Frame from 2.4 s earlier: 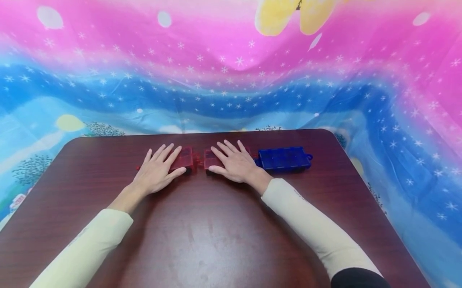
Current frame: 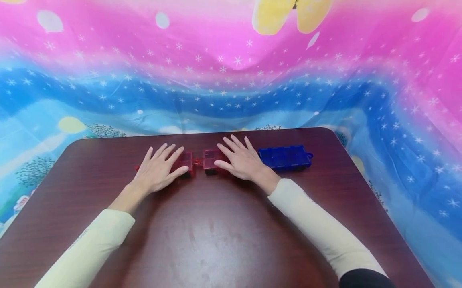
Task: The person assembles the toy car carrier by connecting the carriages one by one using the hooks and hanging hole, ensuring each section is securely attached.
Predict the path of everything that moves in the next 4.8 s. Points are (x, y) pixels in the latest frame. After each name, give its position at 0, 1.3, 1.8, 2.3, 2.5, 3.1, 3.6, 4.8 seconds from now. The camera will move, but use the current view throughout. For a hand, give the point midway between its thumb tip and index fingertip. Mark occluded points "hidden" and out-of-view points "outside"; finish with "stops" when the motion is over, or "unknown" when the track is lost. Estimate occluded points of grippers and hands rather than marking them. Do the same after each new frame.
right hand: (218, 153) (241, 143) unknown

